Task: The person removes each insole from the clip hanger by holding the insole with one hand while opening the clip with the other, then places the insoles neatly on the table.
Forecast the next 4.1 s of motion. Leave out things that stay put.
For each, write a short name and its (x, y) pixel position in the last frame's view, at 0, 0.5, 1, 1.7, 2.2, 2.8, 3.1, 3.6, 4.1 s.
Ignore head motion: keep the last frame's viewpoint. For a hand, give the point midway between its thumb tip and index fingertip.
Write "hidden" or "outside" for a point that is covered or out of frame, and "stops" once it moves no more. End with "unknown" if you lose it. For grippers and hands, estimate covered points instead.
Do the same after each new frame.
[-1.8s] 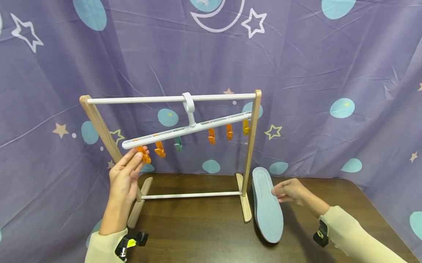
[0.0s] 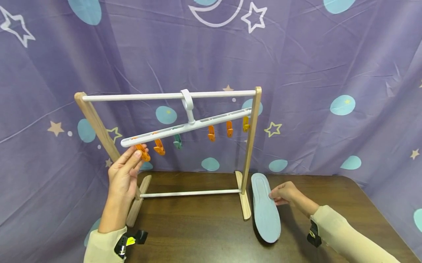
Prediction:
right hand: (265, 197) (266, 198) (265, 198) (265, 197) (265, 198) (266, 198) (266, 197) (268, 195) (269, 189)

